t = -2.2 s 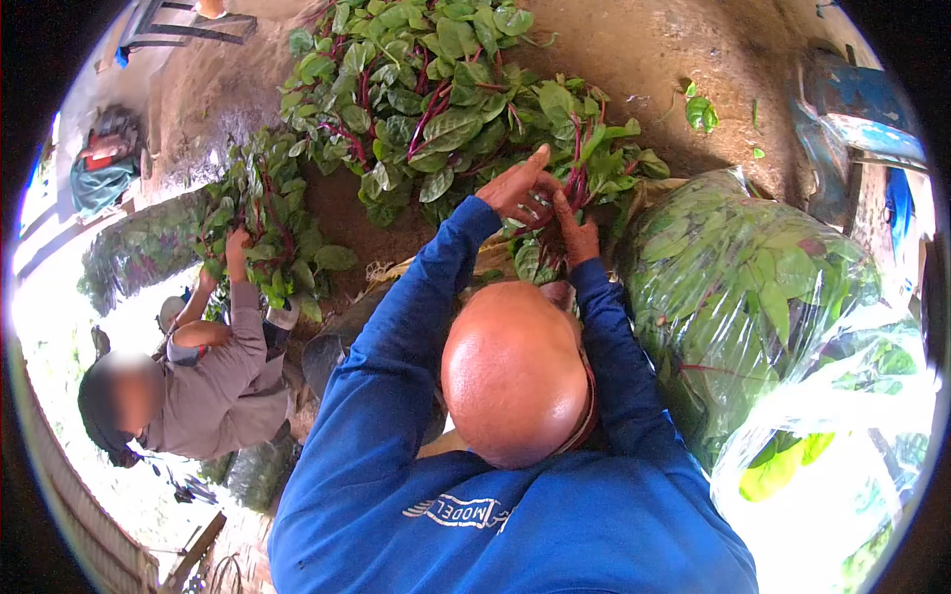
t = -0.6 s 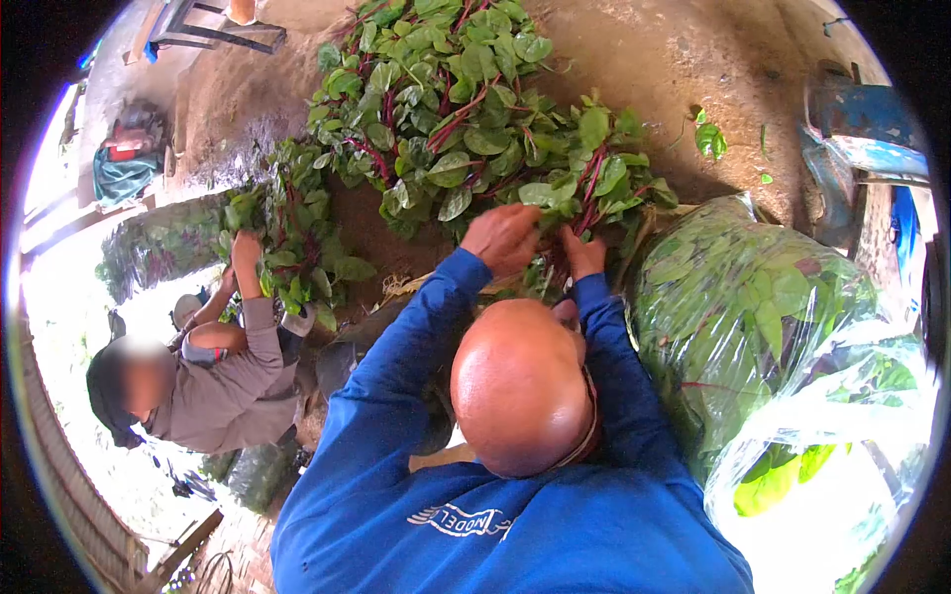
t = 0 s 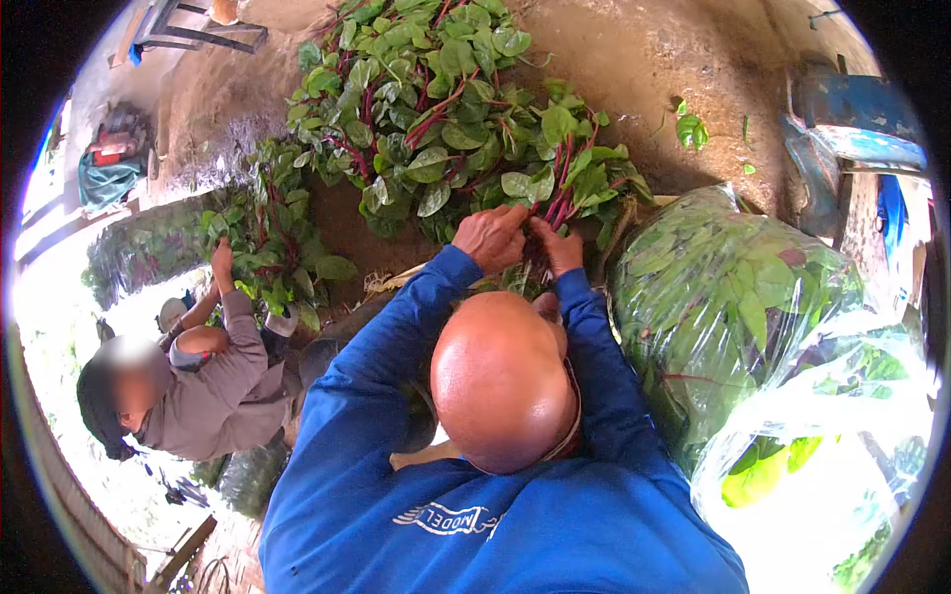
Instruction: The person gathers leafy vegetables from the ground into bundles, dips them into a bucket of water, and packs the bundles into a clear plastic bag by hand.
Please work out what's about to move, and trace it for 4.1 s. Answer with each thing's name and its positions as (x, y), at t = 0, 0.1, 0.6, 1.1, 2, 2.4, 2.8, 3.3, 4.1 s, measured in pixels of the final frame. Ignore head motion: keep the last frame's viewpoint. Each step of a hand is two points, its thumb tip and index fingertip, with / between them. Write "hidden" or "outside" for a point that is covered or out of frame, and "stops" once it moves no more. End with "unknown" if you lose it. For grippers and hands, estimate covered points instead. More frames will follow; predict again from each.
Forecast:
leafy red stem: hidden hidden (440, 102) (456, 85) (531, 185) (534, 192) hidden hidden hidden
leafy red stem: hidden hidden hidden hidden (436, 123) (436, 123) (449, 109) (511, 148) (557, 193)
left hand: (516, 231)/(524, 211) (514, 236)/(524, 215) (496, 149)/(492, 135) (445, 98)/(441, 100) (517, 235)/(511, 229) (529, 242)/(535, 234) (440, 130)/(430, 122) (493, 192)/(497, 180) (534, 254)/(542, 236)
right hand: (535, 214)/(546, 210) (538, 214)/(539, 217) (547, 212)/(538, 223) (550, 218)/(547, 218) (546, 222)/(536, 225) (543, 212)/(528, 223) (545, 218)/(542, 218) (539, 214)/(543, 226) (553, 219)/(535, 219)

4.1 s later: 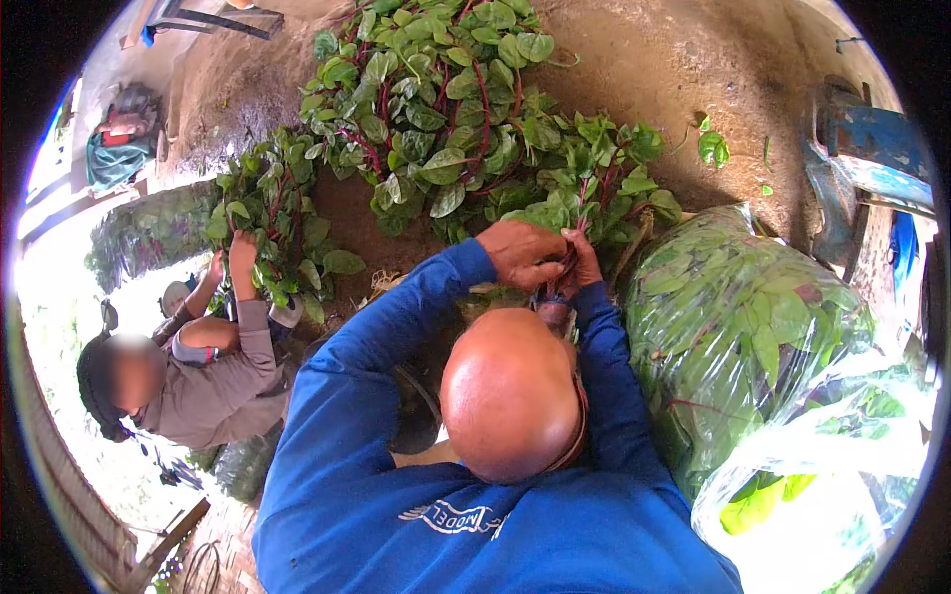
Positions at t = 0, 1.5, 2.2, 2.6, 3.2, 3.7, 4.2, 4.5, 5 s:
bundle of red-stemmed leafy greens: (594, 190) (591, 188) (588, 206) (583, 210) (581, 208) (583, 206) (590, 194) (587, 190) (576, 205)
leafy red stem: (483, 126) (569, 174) hidden hidden hidden hidden hidden hidden hidden
leafy red stem: hidden (477, 194) (500, 185) (468, 144) (486, 121) (491, 128) (553, 180) (554, 174) hidden
left hand: (549, 266)/(558, 247) (544, 259)/(546, 239) (478, 200)/(477, 182) (431, 172)/(427, 162) (472, 111)/(465, 107) (466, 100)/(472, 99) (564, 213)/(562, 207) (591, 222)/(563, 228) (474, 171)/(454, 183)

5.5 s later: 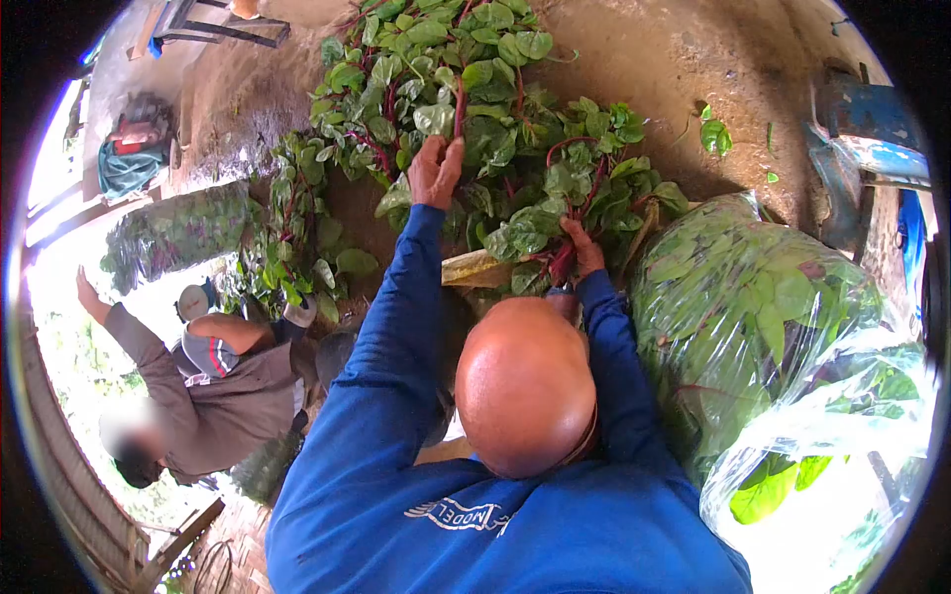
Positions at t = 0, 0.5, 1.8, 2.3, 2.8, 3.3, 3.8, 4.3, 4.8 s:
bundle of red-stemmed leafy greens: (584, 190) (586, 196) (595, 189) (589, 195) (585, 198) (594, 181) (594, 173) (586, 139) (584, 146)
leafy red stem: (453, 119) (563, 166) (560, 153) (573, 159) (570, 163) hidden hidden hidden hidden
leafy red stem: hidden hidden hidden (464, 165) (468, 137) (549, 143) (557, 142) hidden hidden
left hand: (465, 137)/(454, 152) (550, 195)/(548, 193) (537, 165)/(578, 187) (474, 192)/(460, 185) (475, 147)/(481, 153) (557, 160)/(557, 174) (572, 164)/(569, 171) (800, 546)/(808, 470) (783, 578)/(823, 541)
right hand: (566, 219)/(560, 218) (561, 225)/(559, 221) (561, 221)/(554, 218) (575, 222)/(568, 222) (568, 220)/(557, 223) (555, 232)/(562, 226) (552, 222)/(556, 221) (553, 229)/(551, 226) (552, 237)/(549, 234)

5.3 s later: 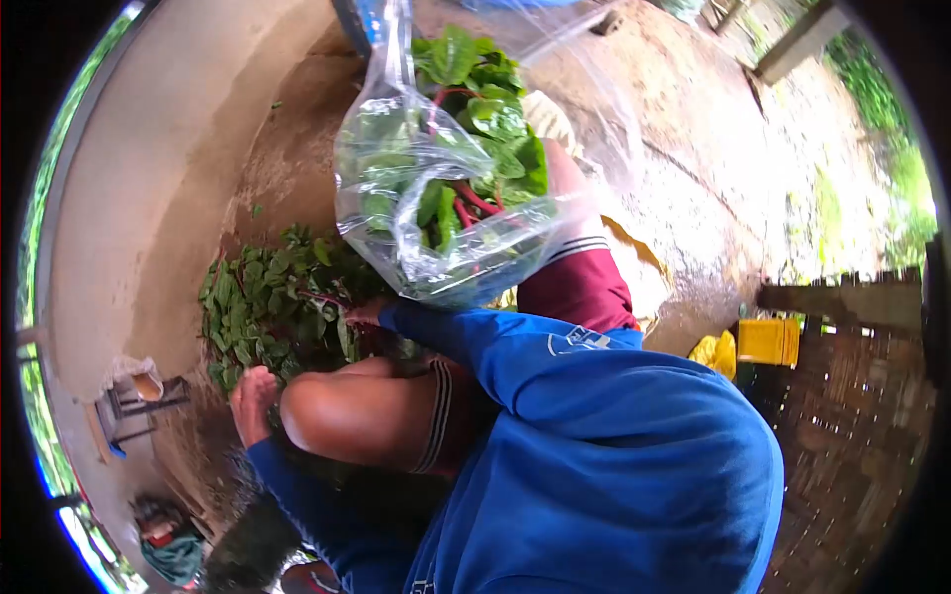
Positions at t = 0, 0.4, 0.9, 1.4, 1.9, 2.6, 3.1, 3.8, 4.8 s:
bundle of red-stemmed leafy greens: (339, 282) (328, 286) (243, 250) (225, 238) (208, 301) (206, 415) (352, 555) (373, 509) (233, 481)
left hand: (244, 370)/(261, 368) (297, 342)/(303, 332) (195, 372)/(204, 359) (183, 420)/(187, 402) (221, 466)/(225, 455) (310, 548)/(317, 536) (411, 541)/(409, 552) (407, 554)/(406, 552) (403, 550)/(409, 542)
right hand: (339, 305)/(342, 315) (338, 328)/(355, 324) (258, 304)/(266, 293) (237, 267)/(237, 262) (222, 328)/(227, 325) (206, 421)/(205, 413) (399, 549)/(370, 530) (378, 485)/(382, 485) (233, 485)/(239, 489)

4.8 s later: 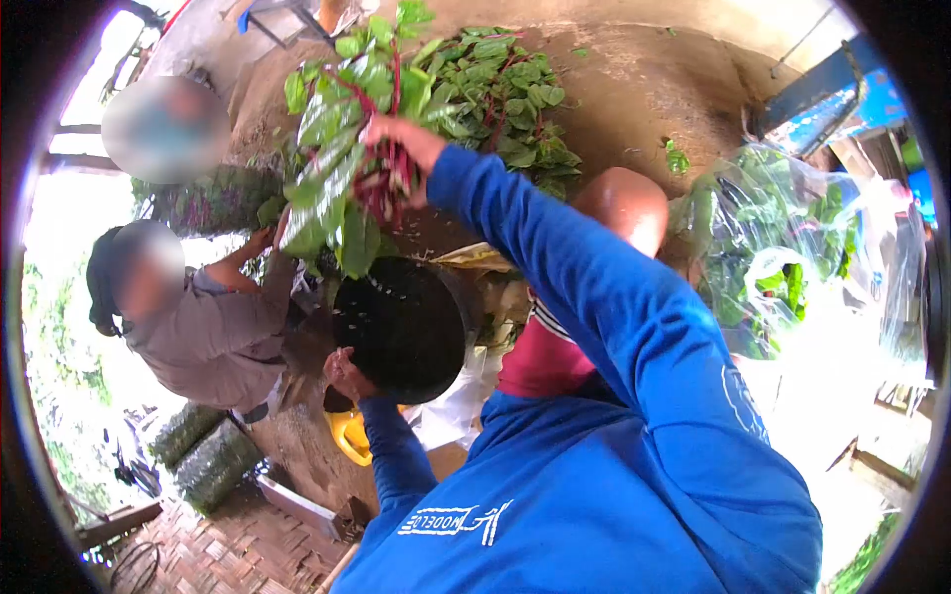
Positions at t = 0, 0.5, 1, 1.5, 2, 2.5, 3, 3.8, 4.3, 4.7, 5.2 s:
bundle of red-stemmed leafy greens: (369, 134) outside (819, 52) hidden hidden (775, 219) (795, 227) (765, 243) (769, 208) (795, 223) (789, 187)
large clear plastic bag of greens: (773, 260) (773, 260) (752, 260) (750, 250) (742, 248) (765, 269) (722, 281) (746, 280) (770, 271) stops
left hand: (341, 349)/(351, 350) (442, 177)/(445, 171) (804, 276)/(798, 224) (805, 245)/(793, 207) (746, 156)/(746, 163) (738, 87)/(737, 102) (677, 147)/(705, 151) (744, 93)/(740, 89) (744, 109)/(759, 95) (853, 186)/(841, 189) (783, 103)/(783, 120)
right hand: (367, 134)/(356, 145) outside unknown

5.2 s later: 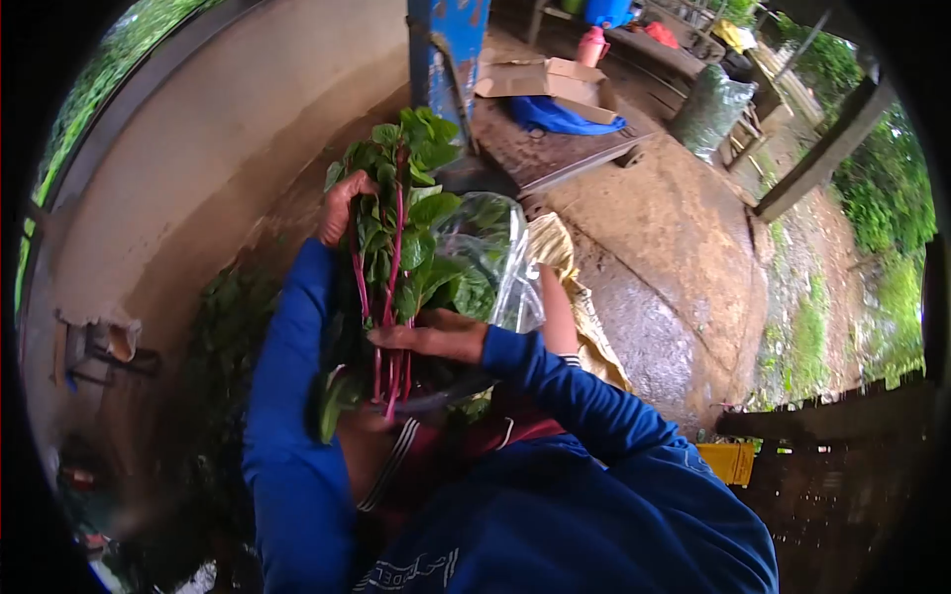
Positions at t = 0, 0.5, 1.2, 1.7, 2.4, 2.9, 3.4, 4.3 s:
bundle of red-stemmed leafy greens: (389, 252) (370, 258) (424, 265) (403, 254) (420, 261) (390, 252) (429, 252) (435, 283)
left hand: (363, 173)/(374, 184) (338, 190)/(349, 191) (427, 183)/(424, 198) (379, 182)/(389, 189) (416, 180)/(422, 191) (367, 186)/(378, 189) (429, 198)/(422, 180) (474, 227)/(454, 247)
right hand: (401, 357)/(385, 341) (442, 267)/(446, 232) (490, 271)/(487, 251) (471, 223)/(476, 212) (476, 231)/(454, 208) (461, 207)/(457, 195) (431, 105)/(419, 113) (491, 79)/(494, 79)

